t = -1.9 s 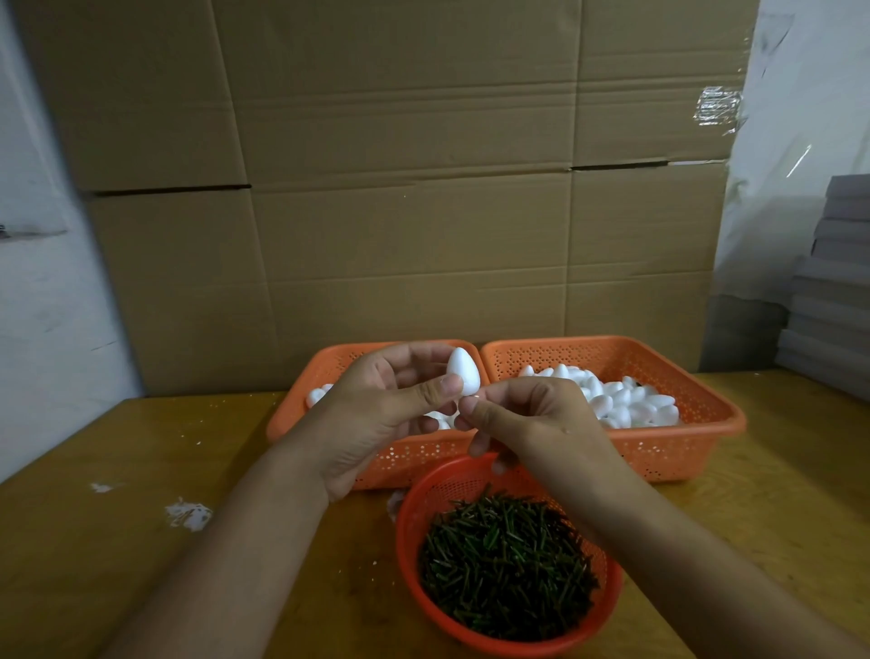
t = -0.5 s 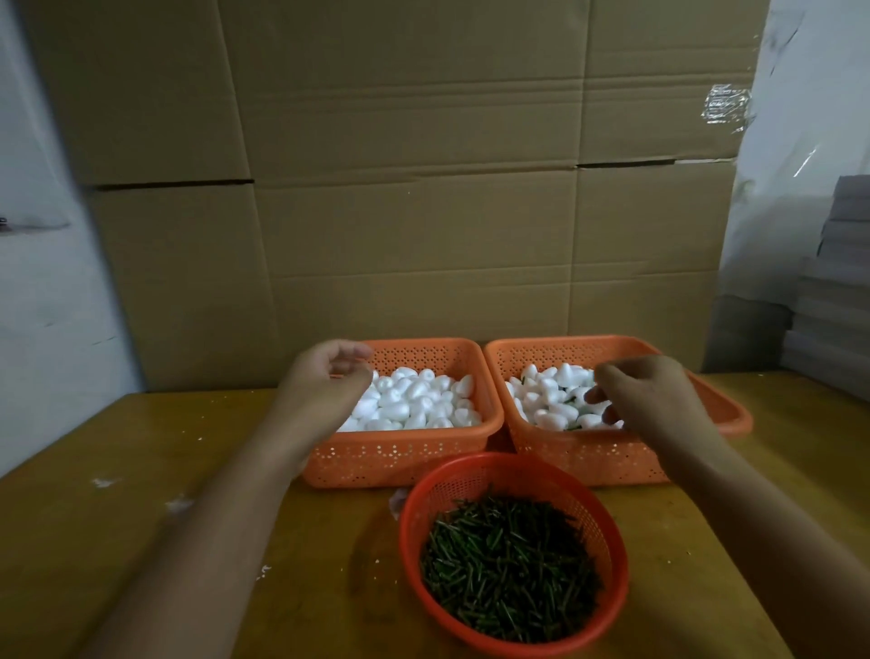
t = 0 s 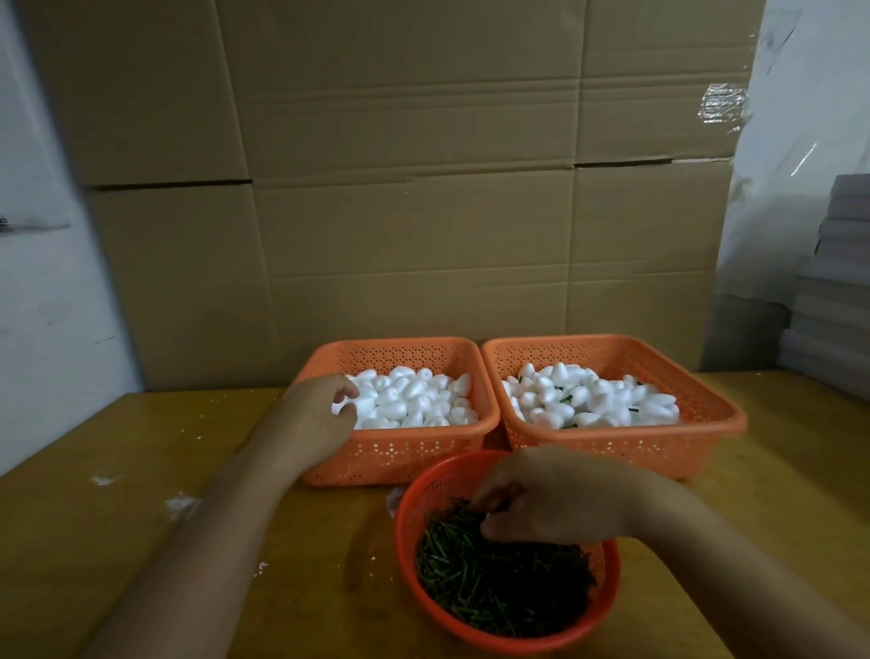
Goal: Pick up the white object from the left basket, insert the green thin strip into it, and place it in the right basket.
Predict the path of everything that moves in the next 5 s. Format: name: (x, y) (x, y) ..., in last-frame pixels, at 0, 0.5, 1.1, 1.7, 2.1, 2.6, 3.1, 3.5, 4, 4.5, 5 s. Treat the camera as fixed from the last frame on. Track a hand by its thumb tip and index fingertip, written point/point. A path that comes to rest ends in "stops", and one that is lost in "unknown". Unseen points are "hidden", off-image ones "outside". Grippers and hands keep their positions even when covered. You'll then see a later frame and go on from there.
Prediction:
white foam bud: hidden hidden (405, 330) (413, 347) (425, 371) (420, 357) (409, 350) (415, 353) stops
left hand: (348, 404)/(358, 392) (360, 405)/(366, 383) (406, 327)/(409, 315) (411, 357)/(419, 331) (428, 395)/(439, 356) (421, 329)/(431, 362) (401, 321)/(435, 340) (409, 331)/(429, 348) (419, 349)/(433, 345) stops
right hand: (478, 517)/(461, 500) (477, 562)/(451, 525) (473, 555)/(451, 517) (470, 553)/(451, 514) (468, 547)/(450, 511) (470, 550)/(450, 508) (472, 535)/(457, 530) (476, 513)/(460, 512) (470, 505)/(462, 511) (480, 387)/(479, 394) (477, 393)/(466, 394)

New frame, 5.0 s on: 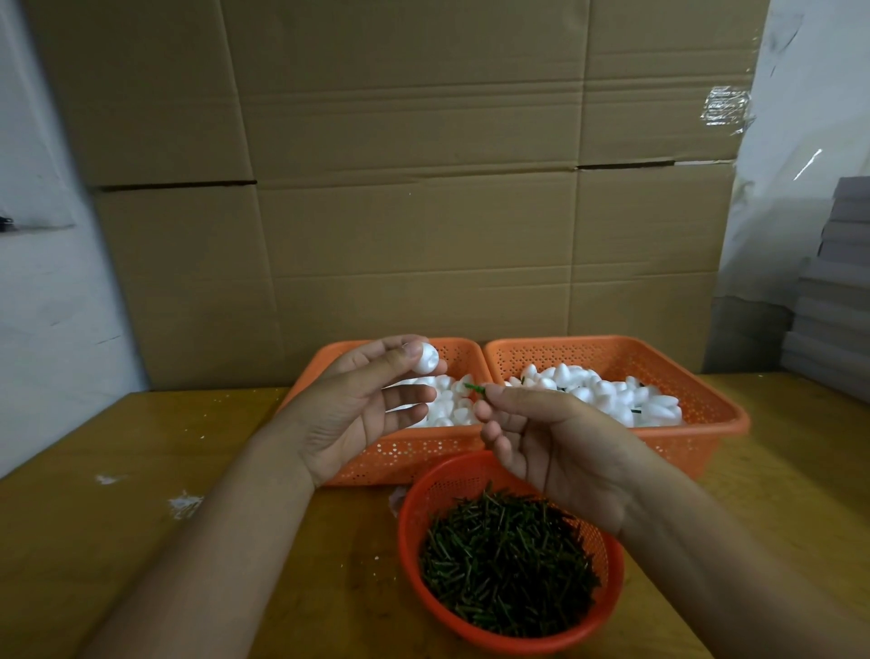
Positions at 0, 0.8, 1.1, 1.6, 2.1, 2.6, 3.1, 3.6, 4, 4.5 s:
white foam bud: (424, 357) (435, 366) (437, 365) (445, 373) (456, 377) (460, 380) (460, 381) (467, 365) (479, 359) (468, 370)
thin green strip: (474, 387) (499, 363) (493, 368) (479, 373) (483, 374) (484, 379) (483, 381) (471, 391) hidden hidden
left hand: (422, 347)/(435, 346) (440, 388)/(436, 351) (448, 382)/(451, 342) (449, 395)/(454, 356) (468, 395)/(467, 358) (474, 401)/(471, 366) (476, 403)/(471, 366) (468, 374)/(472, 347) (470, 375)/(467, 342) (469, 381)/(468, 355)
right hand: (482, 393)/(470, 395) (520, 360)/(510, 363) (512, 365)/(501, 369) (498, 370)/(492, 380) (492, 371)/(488, 383) (490, 374)/(486, 392) (487, 378)/(480, 392) (475, 397)/(465, 413) (473, 393)/(469, 409) (467, 399)/(466, 430)

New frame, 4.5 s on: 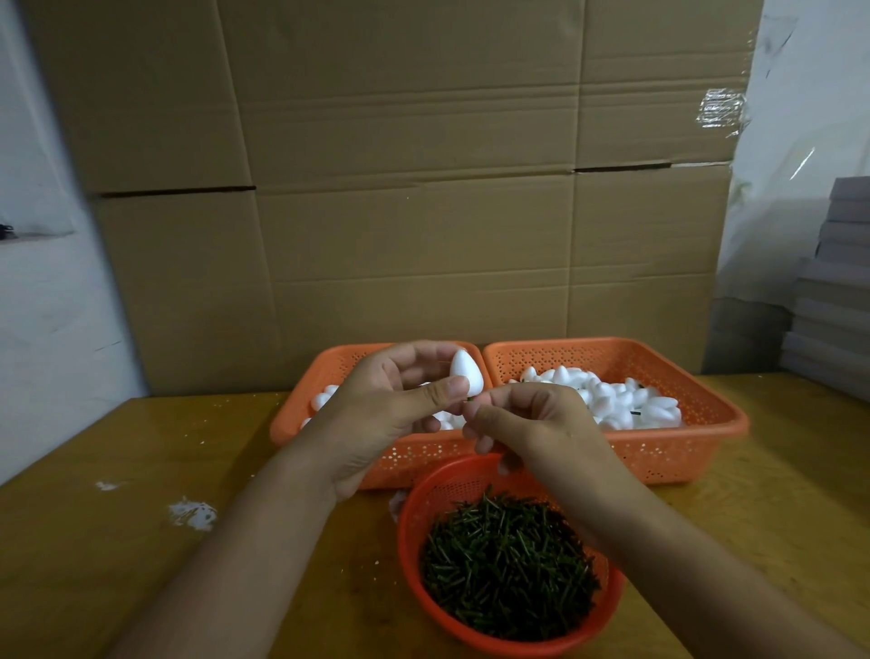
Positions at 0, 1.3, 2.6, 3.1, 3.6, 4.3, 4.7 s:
white foam bud: (466, 374) (467, 369) (560, 352) hidden hidden hidden hidden
left hand: (467, 384)/(466, 358) (472, 383)/(467, 355) (381, 335)/(388, 325) (333, 383)/(345, 370) (352, 415)/(346, 407) (349, 417)/(353, 393) (391, 370)/(392, 359)
right hand: (465, 403)/(465, 433) (472, 396)/(461, 420) (564, 356)/(556, 384) (576, 372)/(558, 385) (478, 522)/(459, 499) (475, 527)/(463, 514) (475, 528)/(463, 513)

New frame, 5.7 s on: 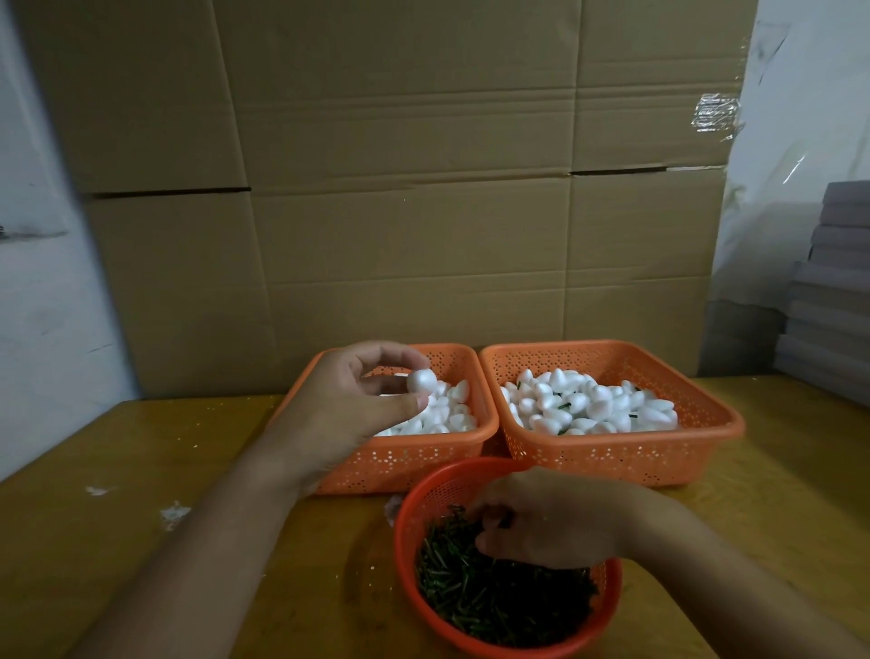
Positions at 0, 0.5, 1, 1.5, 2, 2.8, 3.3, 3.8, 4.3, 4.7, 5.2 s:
white foam bud: (423, 382) (429, 370) (435, 373) (435, 373) (437, 376) (436, 378) (439, 382) (443, 379) (454, 386) (456, 384) (454, 372)
thin green strip: hidden hidden hidden hidden (477, 498) (486, 409) (487, 388) (488, 377) (482, 381) (480, 380) (473, 392)
left hand: (433, 400)/(432, 368) (431, 364)/(442, 341) (431, 346)/(449, 368) (432, 344)/(450, 367) (435, 350)/(450, 367) (435, 355)/(450, 373) (444, 401)/(440, 364) (448, 391)/(456, 353) (463, 405)/(462, 369) (464, 401)/(460, 366) (464, 388)/(454, 341)
right hand: (470, 534)/(456, 513) (472, 536)/(459, 515) (472, 558)/(452, 522) (478, 514)/(466, 521) (479, 504)/(471, 518) (497, 411)/(480, 407) (506, 390)/(498, 389) (511, 375)/(497, 371) (492, 378)/(490, 377) (489, 380)/(484, 379) (477, 399)/(471, 404)

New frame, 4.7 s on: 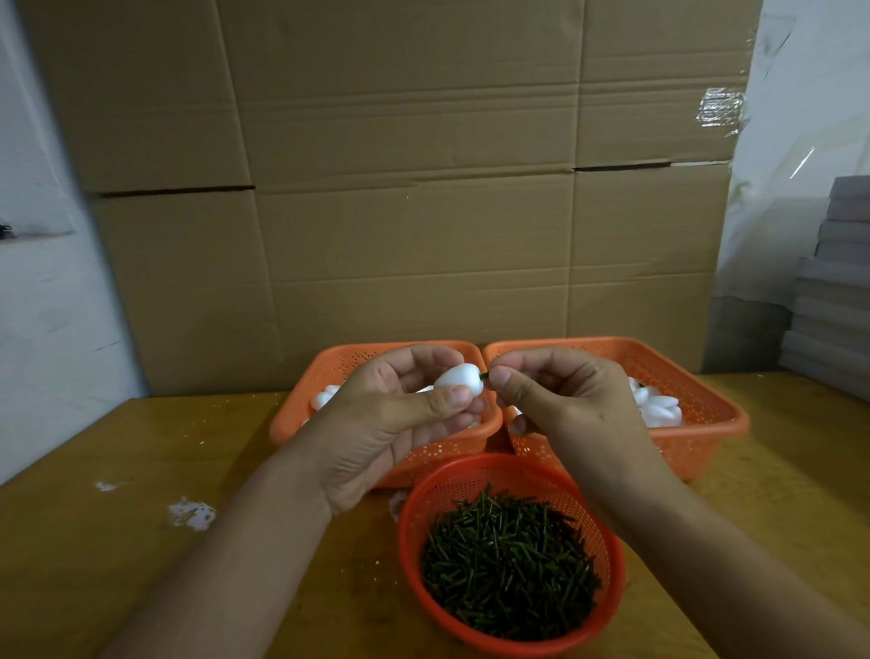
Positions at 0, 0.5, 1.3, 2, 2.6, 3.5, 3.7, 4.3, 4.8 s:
white foam bud: (459, 380) (458, 368) (470, 367) (471, 367) (472, 362) (464, 362) (468, 362) (579, 366) (574, 385)
thin green strip: (484, 376) (477, 388) hidden hidden hidden hidden hidden (595, 377) hidden
left hand: (468, 396)/(464, 362) (468, 384)/(457, 337) (467, 377)/(475, 350) (472, 379)/(477, 354) (465, 372)/(470, 340) (467, 378)/(466, 350) (473, 374)/(472, 350) (389, 365)/(402, 347) (378, 392)/(392, 377)
right hand: (493, 376)/(487, 375) (480, 395)/(475, 400) (464, 405)/(456, 418) (463, 404)/(465, 419) (464, 399)/(462, 411) (465, 398)/(461, 418) (469, 397)/(465, 417) (609, 386)/(631, 411) (529, 437)/(528, 440)

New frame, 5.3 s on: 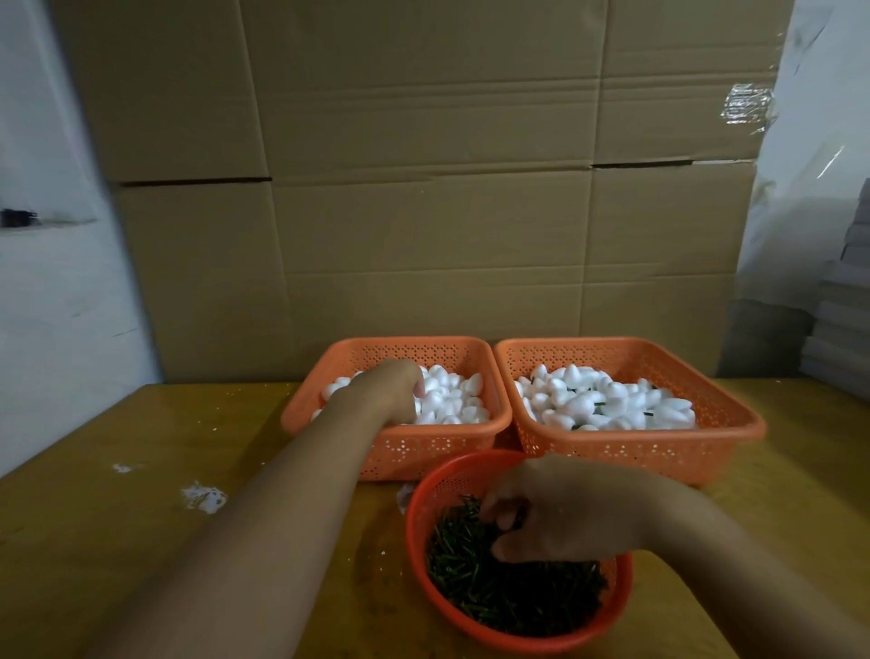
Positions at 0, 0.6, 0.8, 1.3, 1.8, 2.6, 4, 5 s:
white foam bud: hidden (417, 341) (421, 334) (450, 349) (451, 332) (450, 340) (454, 350) (466, 360)
left hand: (412, 409)/(423, 393) (425, 328)/(424, 326) (428, 333)/(425, 311) (463, 385)/(455, 334) (446, 315)/(473, 323) (447, 335)/(477, 302) (481, 375)/(466, 336) (489, 387)/(480, 342)
right hand: (486, 542)/(467, 507) (486, 531)/(474, 506) (487, 531)/(474, 510) (488, 531)/(475, 509) (488, 529)/(474, 509) (487, 533)/(475, 509) (503, 491)/(496, 503) (543, 332)/(527, 363)

